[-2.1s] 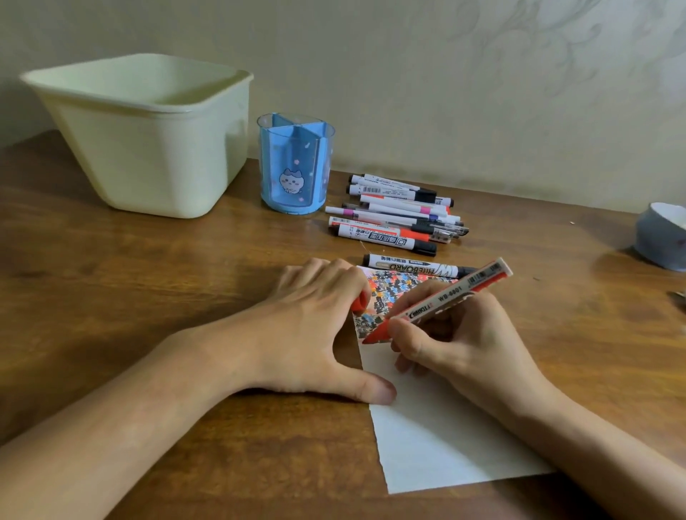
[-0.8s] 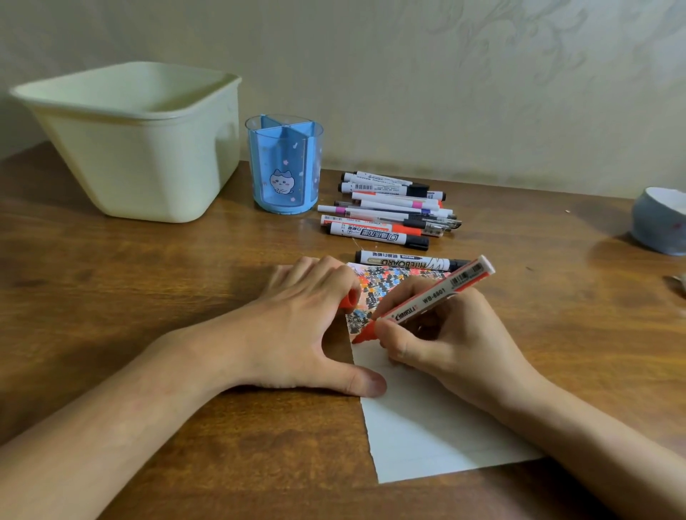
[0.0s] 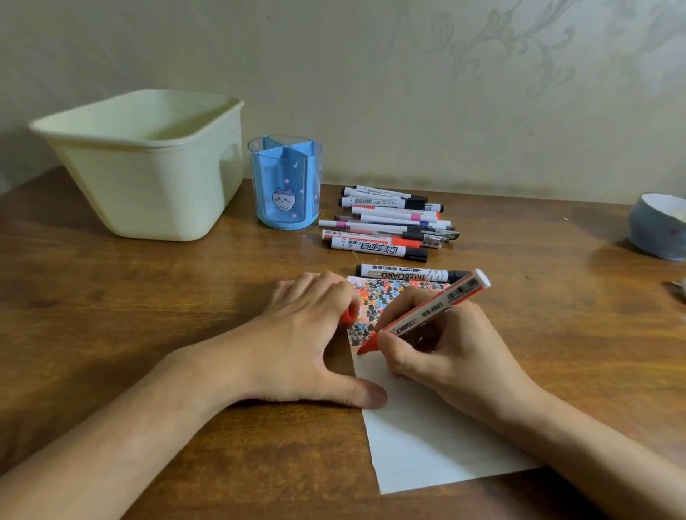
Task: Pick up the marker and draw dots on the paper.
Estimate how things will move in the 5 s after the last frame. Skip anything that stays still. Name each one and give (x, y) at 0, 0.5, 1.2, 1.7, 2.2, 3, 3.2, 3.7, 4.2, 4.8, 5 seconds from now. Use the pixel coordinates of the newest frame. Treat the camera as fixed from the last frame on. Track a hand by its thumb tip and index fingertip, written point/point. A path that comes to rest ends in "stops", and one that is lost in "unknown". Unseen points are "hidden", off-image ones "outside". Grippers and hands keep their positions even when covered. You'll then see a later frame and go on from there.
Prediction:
red-capped white marker with barcode: (424, 311) (457, 267) (435, 249) (413, 255) (402, 267) (249, 127) (195, 95) (168, 122) hidden hidden hidden
black marker labelled WHITEBOARD: (408, 274) (408, 274) (408, 274) (408, 274) (408, 274) (408, 274) (408, 274) (408, 274) (408, 274) (421, 276) (445, 240)
left hand: (390, 399)/(364, 315) (387, 353)/(359, 301) (335, 279)/(329, 253) (349, 279)/(348, 253) (342, 278)/(346, 261) (221, 138)/(224, 123) (168, 109)/(167, 98) (163, 120)/(146, 111) (246, 127)/(259, 125) (364, 329)/(367, 289) (364, 328)/(363, 286)
right hand: (378, 340)/(382, 335) (411, 279)/(417, 273) (441, 232)/(424, 245) (438, 243)/(418, 249) (420, 267)/(396, 269) (386, 265)/(381, 218) (385, 264)/(384, 218) (395, 263)/(385, 240) (421, 262)/(412, 238) (430, 278)/(421, 260) (434, 252)/(433, 255)

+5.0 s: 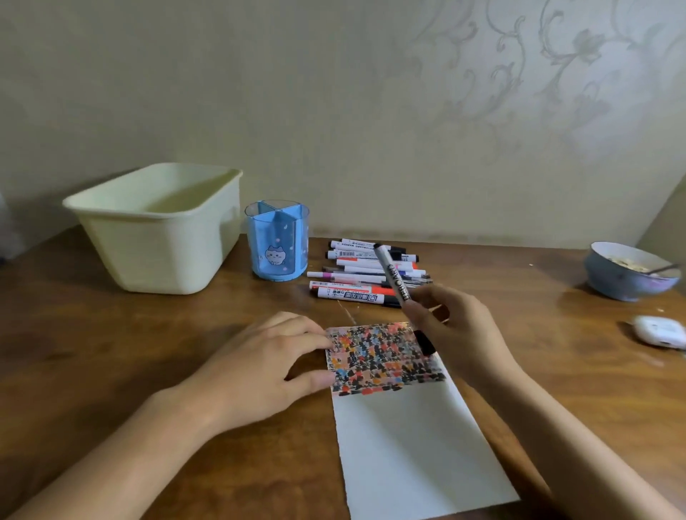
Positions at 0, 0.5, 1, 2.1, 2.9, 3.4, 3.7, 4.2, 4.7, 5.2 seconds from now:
black marker labelled WHITEBOARD: (402, 295) (376, 320) (379, 335) (429, 319) (358, 349) (357, 351) (357, 353) (358, 352) (368, 339) (397, 308)
white paper with colored dots: (403, 410) (363, 417) (367, 415) (364, 407) (378, 416) (383, 413) stops
left hand: (343, 371)/(344, 332) (347, 346)/(349, 328) (358, 357)/(355, 351) (328, 425)/(337, 333) (352, 426)/(346, 336) (349, 425)/(345, 336) (349, 426)/(347, 339) (349, 427)/(346, 339) (349, 429)/(346, 340) (304, 325)/(317, 287)
right hand: (405, 301)/(403, 304) (372, 324)/(369, 320) (368, 319)/(353, 340) (391, 328)/(389, 326) (338, 369)/(338, 369) (340, 373)/(340, 374) (339, 375)/(339, 375) (339, 371)/(339, 371) (347, 354)/(355, 346) (387, 302)/(382, 309)

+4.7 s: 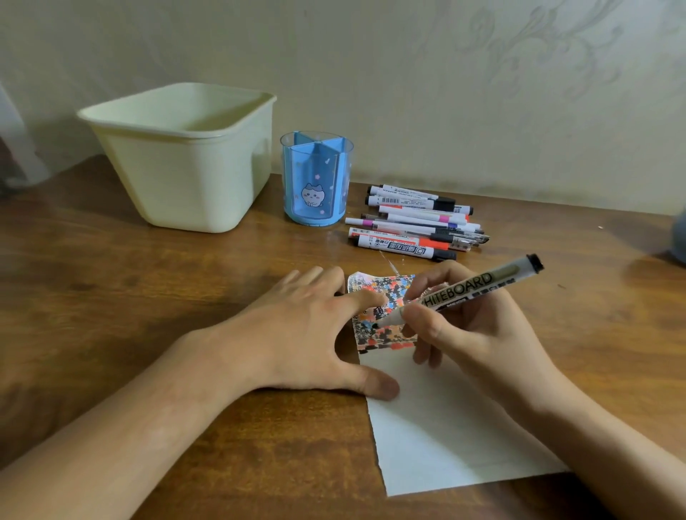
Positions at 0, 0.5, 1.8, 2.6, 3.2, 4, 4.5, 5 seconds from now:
black marker labelled WHITEBOARD: (461, 292) (504, 254) (441, 269) (456, 273) (450, 282) (255, 235) stops
black marker with Chinese label: (402, 248) (402, 248) (402, 248) (402, 248) (402, 248) (402, 248) (415, 258) (442, 263)
left hand: (403, 392)/(393, 294) (349, 274)/(364, 233) (371, 268)/(369, 259) (376, 290)/(372, 279) (395, 312)/(402, 277) (254, 259)/(251, 257) (269, 258)/(268, 247) (405, 358)/(393, 285)
right hand: (405, 309)/(412, 301) (457, 252)/(447, 260) (440, 283)/(415, 265) (441, 284)/(431, 291) (439, 281)/(434, 280) (462, 274)/(452, 233) (459, 276)/(448, 247) (469, 269)/(459, 253)

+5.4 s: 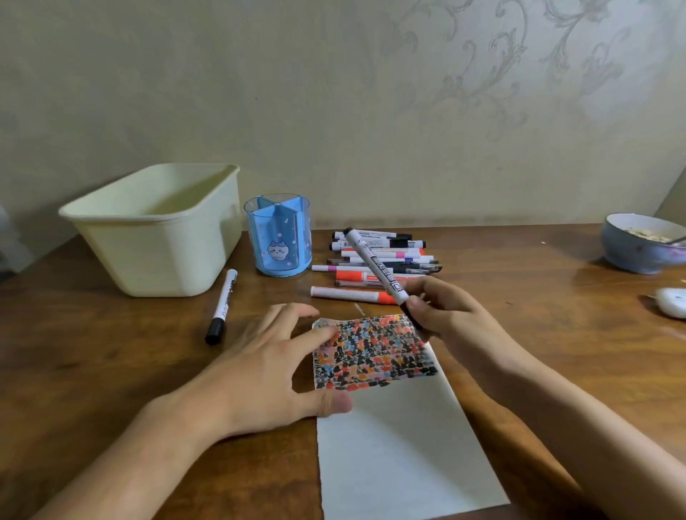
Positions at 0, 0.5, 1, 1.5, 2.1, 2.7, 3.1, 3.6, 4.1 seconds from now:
black marker with Chinese label: (383, 276) (403, 290) (399, 295) (396, 334) (453, 298) (393, 351) (366, 349) (365, 351) (361, 356)
left hand: (361, 399)/(342, 314) (350, 361)/(348, 316) (356, 352)/(354, 314) (373, 356)/(362, 348) (321, 317)/(316, 332) (338, 435)/(346, 336) (337, 439)/(344, 338) stops
right hand: (406, 300)/(391, 300) (383, 318)/(386, 307) (378, 323)/(383, 294) (369, 326)/(365, 345) (423, 278)/(412, 302) (356, 363)/(360, 353) (349, 371)/(354, 366) (353, 374)/(356, 371) (347, 377)/(350, 374)

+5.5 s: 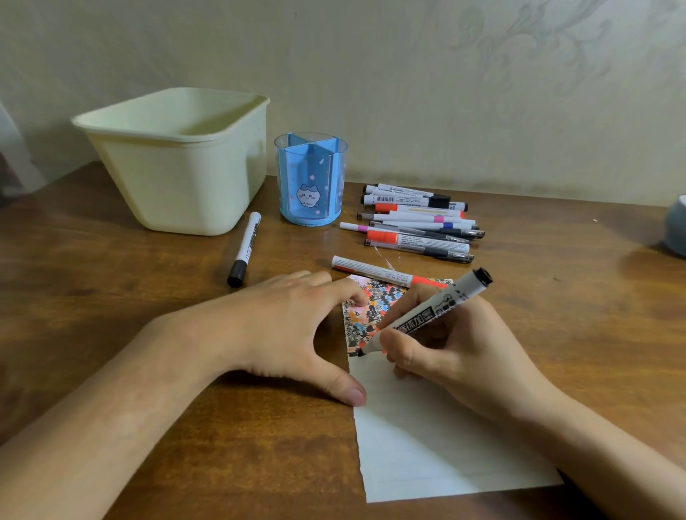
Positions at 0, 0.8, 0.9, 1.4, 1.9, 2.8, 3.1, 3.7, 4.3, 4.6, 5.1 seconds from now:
black marker with Chinese label: (427, 311) (450, 287) (456, 277) (461, 266) (429, 274) (432, 271) (441, 270) (323, 268) (283, 266) (287, 263) (293, 257)
red-capped marker with gold lettering: (386, 274) (386, 274) (386, 274) (386, 274) (386, 274) (386, 274) (386, 274) (386, 274) (393, 276) (381, 258) (403, 306)
left hand: (372, 403)/(379, 302) (374, 396)/(383, 297) (379, 369)/(379, 284) (360, 297)/(378, 283) (364, 299)/(391, 282) (372, 284)/(384, 275) (389, 304)/(398, 293) (333, 288)/(358, 223) (312, 268)/(305, 262) (335, 262)/(341, 208) (346, 272)/(386, 228)
right hand: (387, 337)/(391, 336) (398, 307)/(411, 299) (410, 294)/(420, 290) (433, 255)/(437, 270) (429, 275)/(417, 279) (436, 267)/(402, 272) (442, 260)/(408, 274) (429, 270)/(420, 255) (423, 288)/(414, 266) (432, 271)/(419, 258) (404, 310)/(410, 320)

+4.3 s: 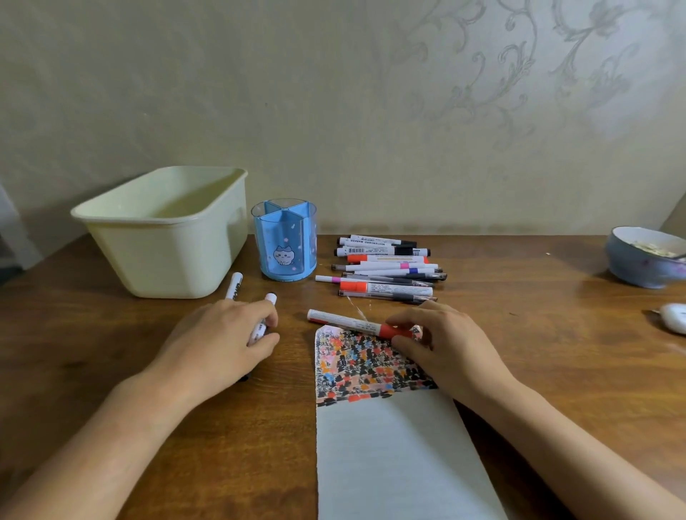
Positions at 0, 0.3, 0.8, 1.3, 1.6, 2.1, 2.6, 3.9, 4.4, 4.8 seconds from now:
black marker with Chinese label: (258, 327) (262, 324) (268, 318) (273, 312) stops
red-capped marker with gold lettering: (361, 325) (347, 312) (364, 356) (405, 338) (395, 337) (402, 339) (420, 326) (395, 347) stops
left hand: (286, 325)/(280, 320) (304, 320)/(308, 270) (315, 328)/(345, 287) (364, 365)/(367, 350) (366, 371)/(353, 353) (355, 353)/(348, 362) (303, 312)/(314, 323) (351, 434)/(347, 340) stops
right hand: (389, 334)/(381, 314) (392, 319)/(381, 309) (361, 362)/(370, 369) (374, 335)/(385, 345) (378, 325)/(361, 349) (373, 322)/(359, 352) (390, 327)/(382, 340) (359, 374)/(365, 371) (356, 380)/(361, 369) (355, 381)/(360, 368)

